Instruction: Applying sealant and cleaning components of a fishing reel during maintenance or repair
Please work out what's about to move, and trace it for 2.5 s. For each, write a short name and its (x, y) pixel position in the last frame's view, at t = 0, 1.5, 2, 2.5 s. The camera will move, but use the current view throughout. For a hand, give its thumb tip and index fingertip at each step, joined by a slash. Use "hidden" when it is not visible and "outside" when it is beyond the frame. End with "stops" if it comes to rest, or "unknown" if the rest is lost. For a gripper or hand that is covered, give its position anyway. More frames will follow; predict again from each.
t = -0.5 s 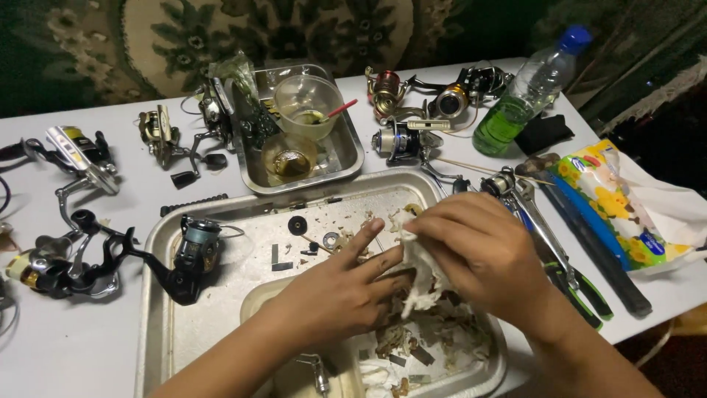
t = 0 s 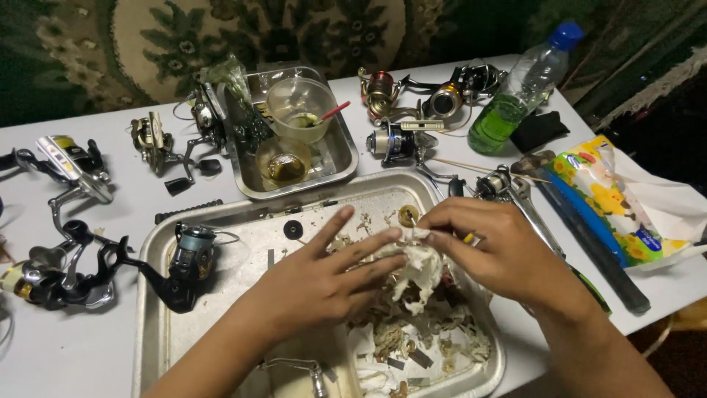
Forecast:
crumpled white tissue: (420, 265) (386, 269) (377, 276) (380, 268)
left hand: (353, 298)/(382, 291) (368, 249)/(373, 237) (364, 253)/(375, 236) (360, 237)/(370, 227)
right hand: (426, 239)/(417, 231) (385, 243)/(386, 219) (382, 248)/(384, 220) (385, 249)/(380, 223)

